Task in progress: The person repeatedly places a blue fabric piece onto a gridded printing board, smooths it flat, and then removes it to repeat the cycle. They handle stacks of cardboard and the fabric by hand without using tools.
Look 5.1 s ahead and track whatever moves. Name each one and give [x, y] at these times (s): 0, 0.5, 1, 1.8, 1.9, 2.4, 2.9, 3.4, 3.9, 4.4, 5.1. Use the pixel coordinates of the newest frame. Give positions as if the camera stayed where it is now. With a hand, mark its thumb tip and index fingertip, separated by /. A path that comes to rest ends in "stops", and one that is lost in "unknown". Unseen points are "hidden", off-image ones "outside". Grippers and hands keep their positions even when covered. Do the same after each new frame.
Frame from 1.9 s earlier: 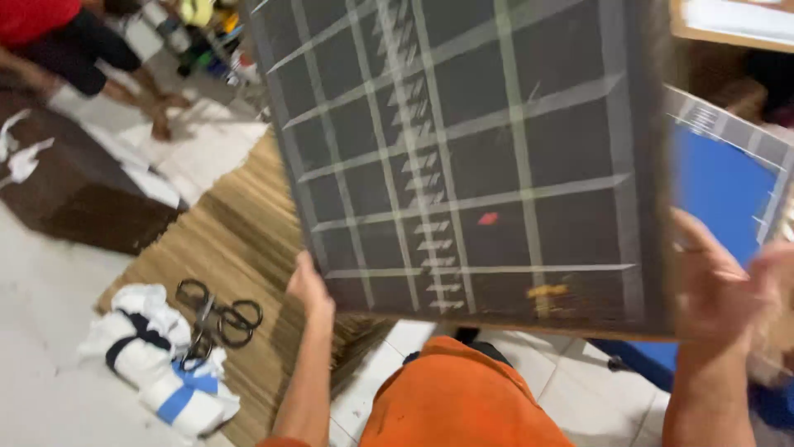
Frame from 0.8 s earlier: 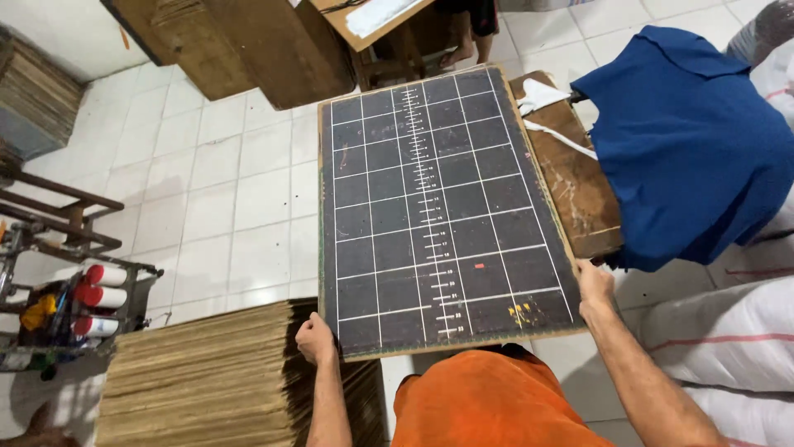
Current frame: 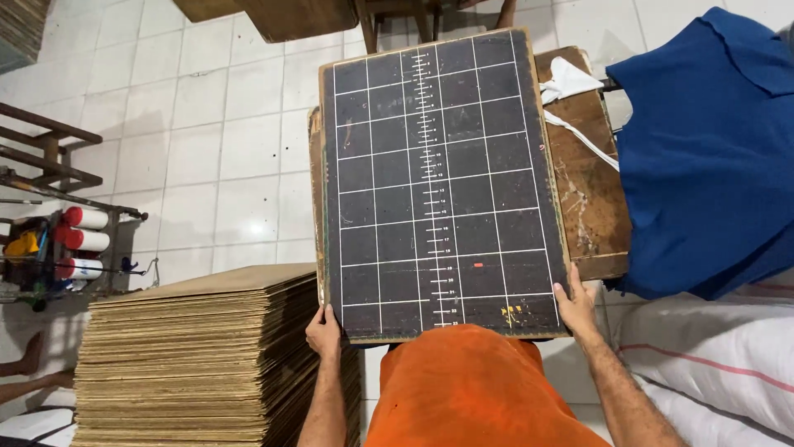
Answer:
blue fabric shirt panel: [707, 155] [707, 155] [707, 155] [707, 155] [707, 155] [707, 155] outside outside outside outside [491, 252]
left hand: [328, 305]/[320, 304] [317, 310]/[329, 319] [315, 314]/[327, 318] [305, 337]/[329, 335] [304, 354]/[328, 346] [424, 384]/[421, 386] [471, 402]/[475, 400] [466, 386]/[469, 370] outside outside [245, 231]/[258, 228]
right hand: [556, 286]/[572, 265] [575, 283]/[569, 309] [573, 279]/[575, 306] [591, 322]/[590, 319] [600, 325]/[602, 319] [608, 295]/[619, 302] [667, 309]/[684, 315] outside outside [575, 446]/[581, 444] outside

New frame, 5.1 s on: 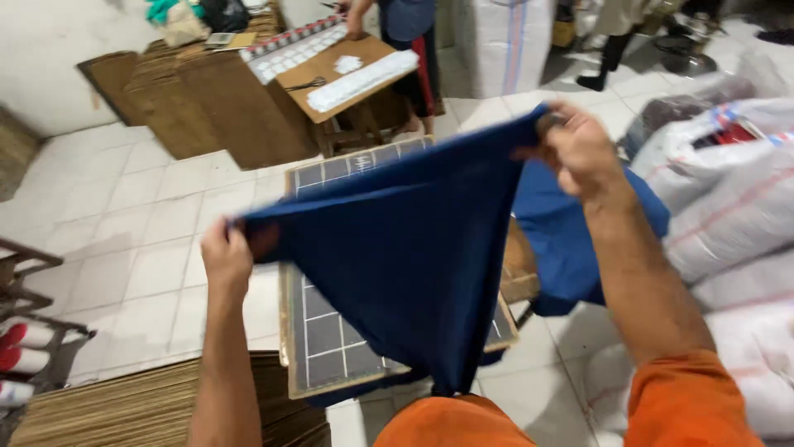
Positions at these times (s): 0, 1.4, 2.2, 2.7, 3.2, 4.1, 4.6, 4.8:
blue fabric shirt panel: [416, 242] [366, 135] [383, 217] [383, 235] [384, 240] [391, 266] [394, 270] [393, 272]
left hand: [231, 230]/[241, 230] [223, 132]/[231, 129] [302, 292]/[304, 278] [308, 349]/[304, 331] [308, 367]/[306, 350] [307, 408]/[308, 389] [307, 406]/[293, 395] [307, 407]/[294, 395]
right hand: [541, 130]/[539, 115] [449, 90]/[449, 85] [473, 250]/[464, 237] [486, 288]/[474, 272] [496, 309]/[483, 291] [513, 353]/[527, 331] [517, 361]/[531, 340] [517, 362]/[531, 341]

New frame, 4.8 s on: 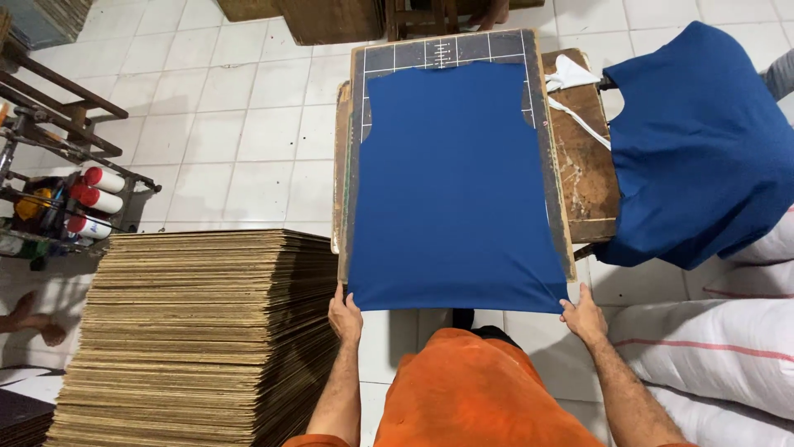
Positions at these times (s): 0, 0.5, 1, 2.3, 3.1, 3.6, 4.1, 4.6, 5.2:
left hand: [349, 292]/[339, 279] [352, 298]/[337, 286] [346, 325]/[339, 328] [375, 83]/[370, 87] [433, 93]/[418, 79] [390, 166]/[364, 156] [383, 223]/[363, 212] [358, 205]/[352, 206] [394, 161]/[369, 149]
right hand: [563, 300]/[583, 284] [561, 304]/[580, 292] [574, 349]/[591, 346] [519, 74]/[527, 74] [468, 81]/[469, 63] [482, 153]/[501, 128] [500, 252]/[527, 232] [504, 254]/[526, 232] [496, 188]/[513, 165]

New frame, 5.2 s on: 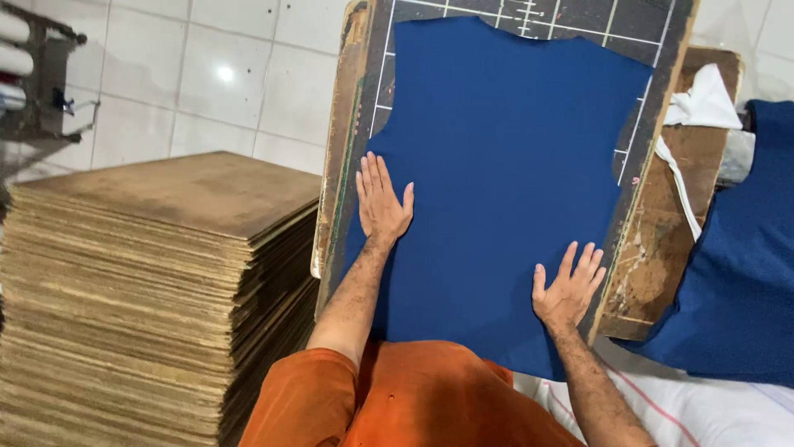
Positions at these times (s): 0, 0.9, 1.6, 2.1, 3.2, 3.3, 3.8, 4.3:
black gridded printing board: [192, 192] hidden [137, 197] [130, 188] [68, 309] [146, 294] [298, 260] [471, 237]
left hand: [412, 183]/[380, 156] [275, 363]/[238, 348] [155, 404]/[125, 423] [151, 408]/[120, 428] [149, 379]/[185, 347] [124, 383]/[156, 360] [170, 366]/[179, 369] [300, 299]/[293, 298]
right hand: [538, 264]/[572, 243] [392, 338]/[404, 314] [219, 223]/[221, 213] [205, 207]/[190, 190] [211, 432]/[194, 390] outside/[253, 415] [483, 337]/[482, 337] [580, 335]/[575, 335]

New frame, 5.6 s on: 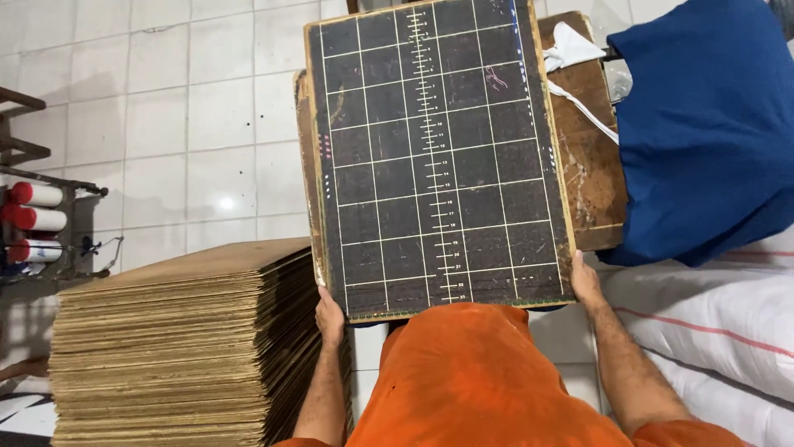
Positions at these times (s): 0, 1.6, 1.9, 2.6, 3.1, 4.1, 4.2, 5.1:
blue fabric shirt panel: [701, 130] [704, 148] [720, 152] [744, 160] [776, 151] outside outside [588, 303]
right hand: [577, 248]/[574, 263] [613, 257]/[619, 260] [629, 261]/[634, 261] [655, 251]/[652, 249] [683, 259]/[691, 255] outside outside outside

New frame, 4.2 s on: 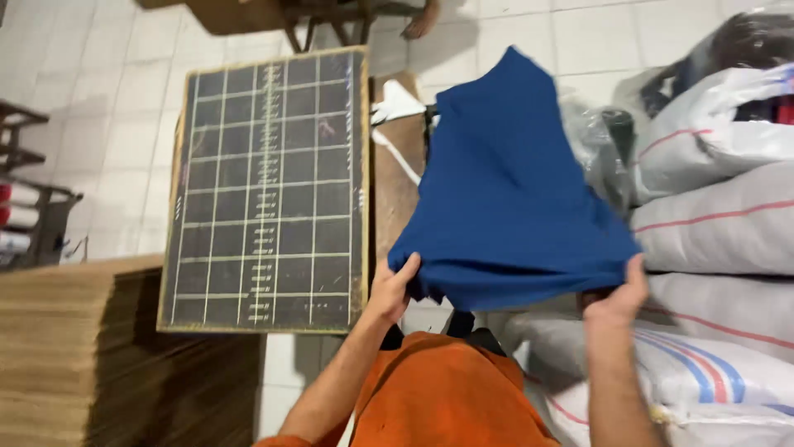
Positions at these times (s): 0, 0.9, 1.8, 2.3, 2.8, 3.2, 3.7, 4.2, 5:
blue fabric shirt panel: [509, 199] [240, 348] [54, 190] [238, 137] [195, 45] [268, 74] [281, 142] [269, 178] [267, 192]
left hand: [417, 254]/[415, 258] [33, 418]/[54, 393] outside [126, 216]/[139, 219] outside [184, 121]/[185, 122] [198, 219]/[195, 202] [183, 282]/[182, 265] [182, 308]/[183, 292]
right hand: [630, 239]/[617, 246] [447, 339]/[448, 323] outside [375, 172]/[380, 179] [428, 28]/[431, 32] [367, 100]/[372, 95] [360, 206]/[357, 182] [360, 273]/[357, 248] [365, 302]/[361, 276]

